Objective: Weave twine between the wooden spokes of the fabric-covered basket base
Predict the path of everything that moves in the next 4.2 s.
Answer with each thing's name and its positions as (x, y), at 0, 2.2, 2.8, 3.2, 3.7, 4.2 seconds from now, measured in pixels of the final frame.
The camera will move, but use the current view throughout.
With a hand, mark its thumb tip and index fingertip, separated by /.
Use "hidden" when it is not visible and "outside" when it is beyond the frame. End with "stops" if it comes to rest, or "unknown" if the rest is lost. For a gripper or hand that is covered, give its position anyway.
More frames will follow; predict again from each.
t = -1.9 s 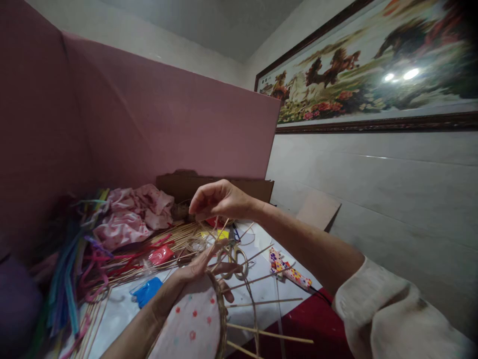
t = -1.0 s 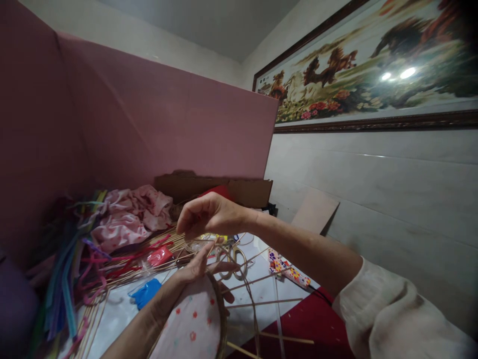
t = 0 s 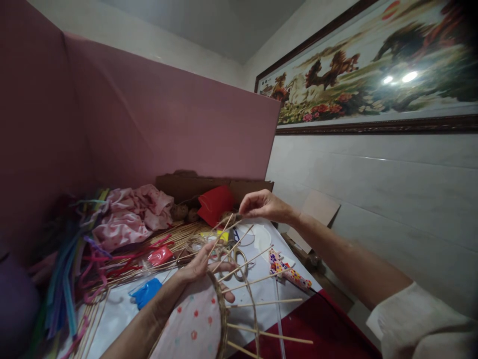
jute twine: (224, 229) (213, 228) (200, 238) (208, 239) (232, 250) (240, 237)
left hand: (209, 258)/(220, 236) (213, 254)/(229, 250) (211, 257)/(222, 241) (211, 253)/(226, 242) (211, 254)/(229, 246) unknown
right hand: (244, 217)/(242, 214) (208, 207)/(208, 206) (189, 221)/(190, 223) (201, 221)/(205, 227) (252, 251)/(255, 259) (256, 220)/(256, 221)

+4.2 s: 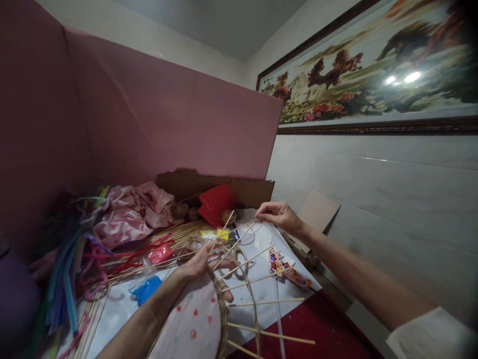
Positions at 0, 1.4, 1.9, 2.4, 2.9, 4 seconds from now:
jute twine: (240, 235) (234, 268) (229, 261) (228, 261) (229, 260) (220, 252)
right hand: (257, 219)/(256, 220) (250, 278)/(243, 279) (248, 281)/(244, 280) (247, 279)/(244, 279) (246, 275)/(242, 273) (228, 250)/(223, 246)

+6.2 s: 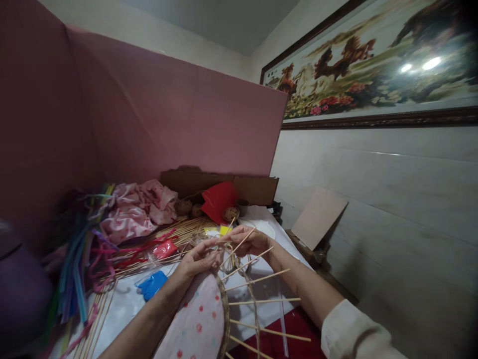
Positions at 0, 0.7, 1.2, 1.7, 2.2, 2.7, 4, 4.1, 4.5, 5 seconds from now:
jute twine: (227, 247) (226, 251) (227, 254) (228, 255) (239, 252) (243, 258) (244, 270) (245, 270) (247, 270) (256, 272)
left hand: (218, 256)/(223, 242) (217, 255)/(221, 245) (215, 253)/(220, 242) (214, 253)/(219, 241) (213, 250)/(217, 240) (213, 251)/(217, 241) (218, 258)/(222, 243) (219, 259)/(222, 243) (222, 260)/(223, 246) (225, 269)/(228, 267)
right hand: (233, 238)/(222, 245) (237, 249)/(230, 247) (237, 255)/(228, 251) (244, 256)/(238, 254) (267, 245)/(261, 246) (270, 254)/(263, 256) (272, 276)/(262, 273) (272, 275)/(262, 270) (274, 273)/(264, 270) (278, 274)/(269, 271)

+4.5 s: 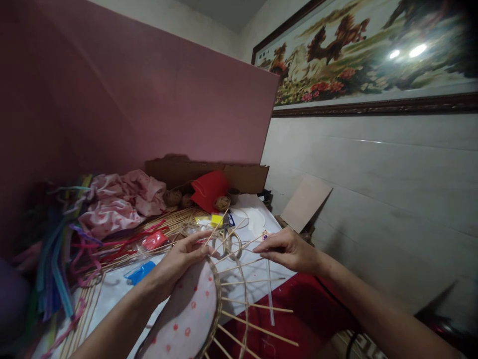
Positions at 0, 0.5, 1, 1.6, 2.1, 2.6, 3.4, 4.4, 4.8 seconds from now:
pink dotted basket base with wooden spokes: (191, 305) (196, 306) (199, 305) (200, 294) (158, 233) (162, 218) (110, 224) (138, 248) (136, 254)
jute twine: (236, 255) (244, 256) (246, 254) (248, 249) (237, 223) (220, 252) (204, 274) (206, 288) (212, 310)
left hand: (211, 248)/(213, 234) (214, 256)/(217, 254) (202, 259)/(215, 254) (205, 270)/(218, 254) (191, 244)/(196, 244) (178, 235)/(184, 234) (145, 242)/(141, 236) (173, 269)/(179, 262) (185, 275)/(203, 277)
right hand: (261, 256)/(253, 254) (265, 257)/(257, 255) (267, 258)/(258, 255) (270, 252)/(263, 250) (251, 216)/(250, 219) (245, 211)/(239, 211) (244, 252)/(243, 254) (230, 280)/(222, 282) (235, 294)/(217, 291)

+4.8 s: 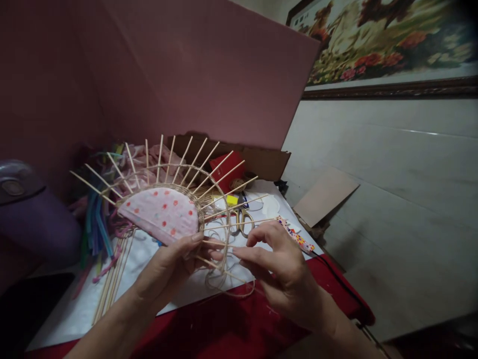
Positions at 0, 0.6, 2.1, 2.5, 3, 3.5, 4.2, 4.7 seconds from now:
floral hot glue gun: (297, 238) (297, 238) (323, 211) (276, 252) (264, 246) (265, 244) (266, 243) (282, 233)
right hand: (249, 259)/(232, 253) (288, 227)/(280, 220) (320, 222)/(316, 228) (275, 264)/(286, 310) (259, 252)/(257, 279) (259, 251)/(258, 274) (262, 249)/(257, 269) (284, 239)/(269, 254)

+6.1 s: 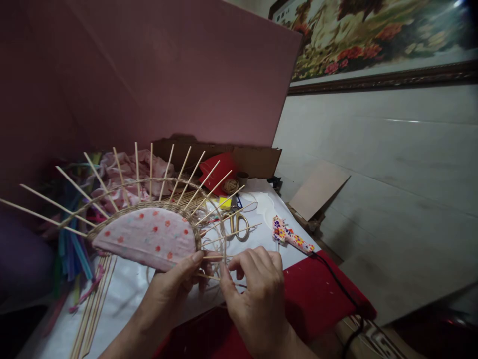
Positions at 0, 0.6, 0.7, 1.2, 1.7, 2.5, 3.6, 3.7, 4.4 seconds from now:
right hand: (227, 262)/(231, 273) (229, 263)/(229, 273) (229, 262)/(229, 274) (231, 263)/(229, 274) (231, 261)/(230, 273) (228, 262)/(222, 255) stops

